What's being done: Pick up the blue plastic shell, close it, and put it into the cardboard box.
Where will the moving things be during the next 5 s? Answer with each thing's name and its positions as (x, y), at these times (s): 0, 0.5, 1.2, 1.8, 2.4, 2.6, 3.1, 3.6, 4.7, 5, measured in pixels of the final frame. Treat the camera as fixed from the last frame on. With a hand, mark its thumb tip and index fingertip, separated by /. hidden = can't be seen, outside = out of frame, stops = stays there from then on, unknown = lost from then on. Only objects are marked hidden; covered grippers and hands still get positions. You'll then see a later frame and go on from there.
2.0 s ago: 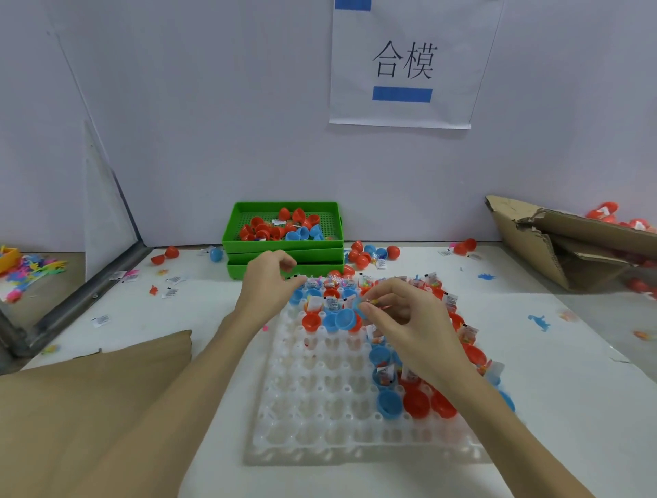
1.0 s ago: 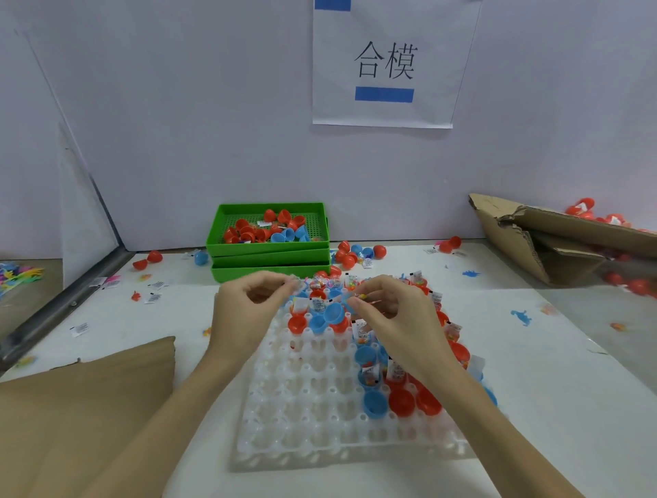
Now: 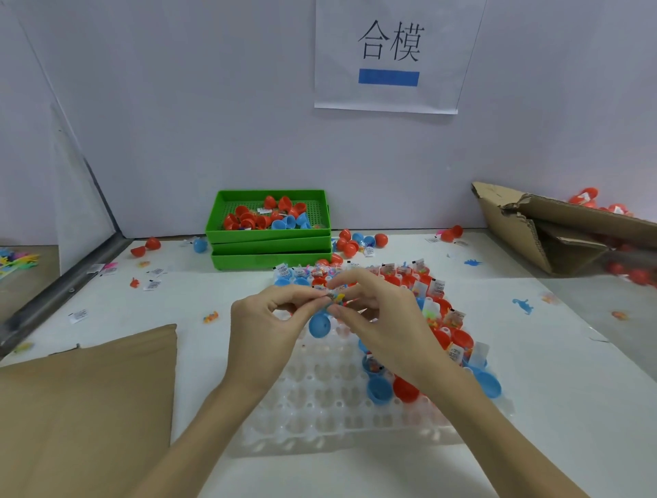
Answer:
blue plastic shell: (322, 319) (333, 297) (323, 289) (325, 293) (330, 308) (330, 308) (327, 310) (331, 308) (335, 299) (335, 297)
small folded paper slip: (331, 295) (342, 281) (334, 277) hidden hidden hidden hidden hidden hidden hidden
left hand: (323, 300)/(325, 289) (340, 312)/(330, 287) (324, 295)/(326, 274) (326, 301)/(327, 294) (330, 313)/(331, 309) (330, 314)/(328, 299) (321, 310)/(327, 295) (315, 299)/(327, 292) (319, 308)/(323, 304) (320, 315)/(325, 305)
right hand: (331, 305)/(330, 284) (346, 286)/(348, 280) (337, 296)/(338, 294) (337, 305)/(340, 273) (333, 315)/(334, 293) (332, 318)/(330, 296) (326, 322)/(324, 297) (328, 319)/(326, 292) (329, 311)/(332, 284) (330, 308)/(334, 283)

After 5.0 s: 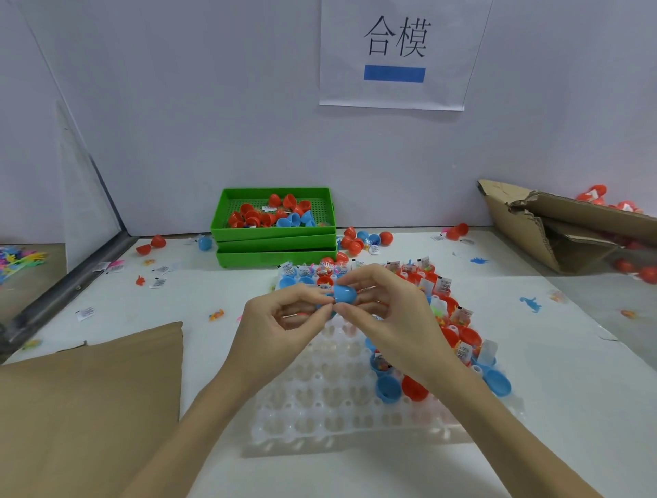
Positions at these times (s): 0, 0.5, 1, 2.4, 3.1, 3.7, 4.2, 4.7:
blue plastic shell: (342, 295) (338, 298) (337, 294) (341, 298) (343, 297) (335, 296) (339, 301) (361, 278)
left hand: (326, 312)/(331, 303) (320, 300)/(330, 289) (332, 300)/(330, 284) (339, 308)/(338, 288) (332, 291)/(354, 308) (323, 283)/(359, 292) (338, 300)/(356, 308) (280, 265)/(292, 282)
right hand: (337, 306)/(341, 280) (335, 309)/(341, 284) (335, 310)/(334, 274) (344, 320)/(332, 284) (335, 311)/(334, 294) (320, 313)/(328, 278) (335, 315)/(334, 274) (353, 286)/(351, 251)

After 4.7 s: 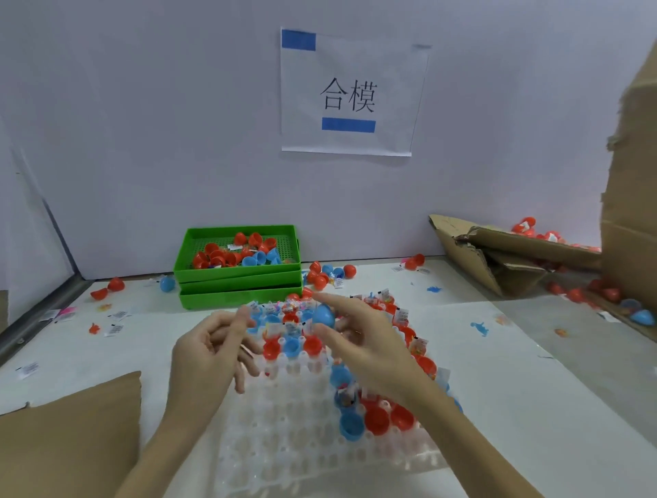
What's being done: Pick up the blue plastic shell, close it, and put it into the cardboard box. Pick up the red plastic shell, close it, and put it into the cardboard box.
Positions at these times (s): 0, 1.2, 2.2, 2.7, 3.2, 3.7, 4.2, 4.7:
red plastic shell: hidden (271, 345) (305, 341) (301, 334) (296, 334) (291, 339) (289, 347) (291, 348)
left hand: (243, 309)/(255, 325) (280, 361)/(274, 358) (305, 355)/(301, 321) (292, 344)/(296, 318) (289, 338)/(291, 310) (297, 348)/(289, 327) (296, 354)/(287, 341) (296, 354)/(292, 346)
right hand: (314, 325)/(312, 291) (366, 300)/(358, 299) (317, 323)/(304, 327) (314, 337)/(300, 324) (305, 349)/(297, 323) (303, 352)/(297, 327) (300, 358)/(290, 341) (303, 357)/(292, 336)

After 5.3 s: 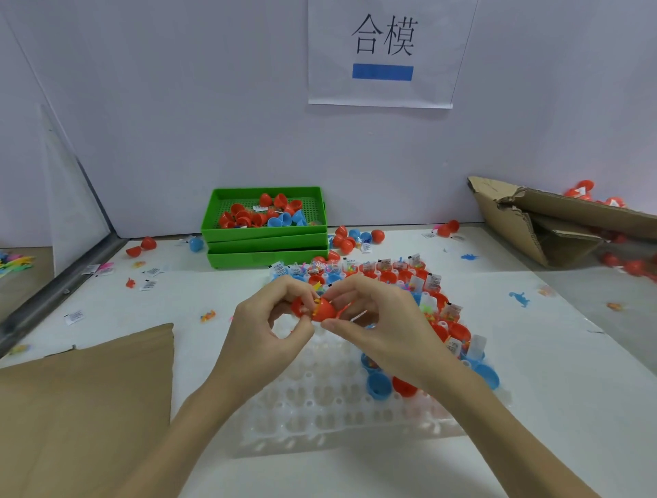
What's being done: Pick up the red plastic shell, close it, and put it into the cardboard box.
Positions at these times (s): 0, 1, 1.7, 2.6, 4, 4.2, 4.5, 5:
red plastic shell: (316, 308) (328, 299) (328, 298) (330, 291) (327, 304) (327, 301) stops
left hand: (308, 318)/(314, 307) (318, 305)/(324, 295) (312, 310)/(317, 298) (324, 309)/(322, 279) (328, 319)/(321, 294) (329, 315)/(326, 285) (334, 310)/(340, 286) (330, 310)/(332, 275)
right hand: (322, 323)/(322, 297) (334, 305)/(330, 283) (330, 306)/(328, 283) (339, 304)/(338, 278) (316, 314)/(315, 296) (325, 304)/(311, 289) (336, 292)/(296, 306) (327, 288)/(299, 306)

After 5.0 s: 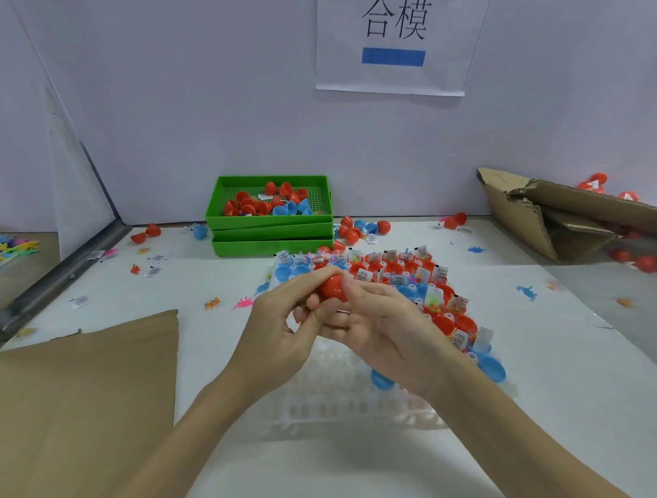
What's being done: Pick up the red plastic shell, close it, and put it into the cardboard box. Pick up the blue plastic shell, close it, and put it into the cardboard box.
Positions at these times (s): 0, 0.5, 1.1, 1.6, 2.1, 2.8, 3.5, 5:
blue plastic shell: hidden hidden hidden hidden hidden hidden (323, 292) (341, 286)
left hand: (336, 298)/(339, 263) (340, 300)/(345, 281) (332, 295)/(354, 263) (333, 290)/(333, 278) (321, 281)/(340, 285) (331, 286)/(340, 291) (265, 273)/(261, 263) (322, 299)/(320, 287)
right hand: (334, 277)/(304, 294) (332, 286)/(297, 289) (331, 283)/(314, 270) (321, 306)/(330, 268) (314, 303)/(324, 262) (322, 308)/(324, 266) (426, 215)/(420, 217) (366, 278)/(349, 258)

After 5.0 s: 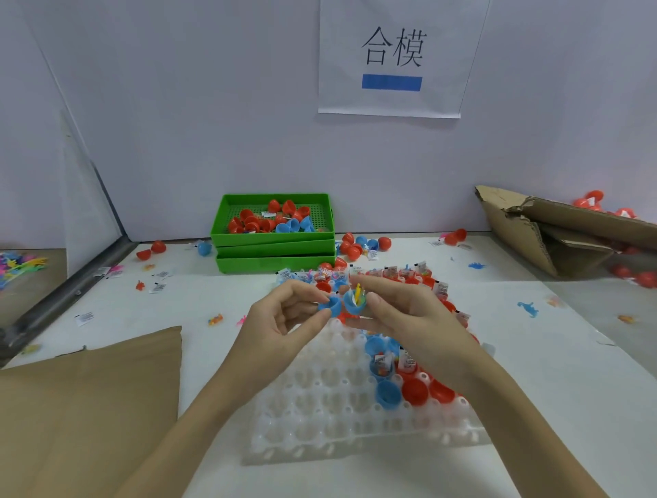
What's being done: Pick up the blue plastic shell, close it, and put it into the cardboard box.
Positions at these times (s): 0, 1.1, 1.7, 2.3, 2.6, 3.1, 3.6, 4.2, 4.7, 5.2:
blue plastic shell: (343, 303) (330, 302) (328, 307) (332, 305) (335, 302) (332, 307) (343, 315) (331, 305) (331, 307) (332, 312)
left hand: (325, 316)/(323, 304) (327, 311)/(334, 288) (323, 311)/(329, 289) (328, 312)/(323, 286) (334, 317)/(334, 285) (335, 326)/(328, 292) (333, 332)/(331, 297) (339, 312)/(347, 280) (339, 313)/(345, 293) (345, 321)/(348, 292)
right hand: (367, 296)/(351, 275) (332, 311)/(339, 284) (335, 317)/(329, 296) (339, 302)/(332, 286) (342, 301)/(336, 284) (326, 318)/(330, 288) (331, 321)/(327, 315) (334, 313)/(308, 293) (335, 312)/(306, 286) (338, 302)/(303, 291)

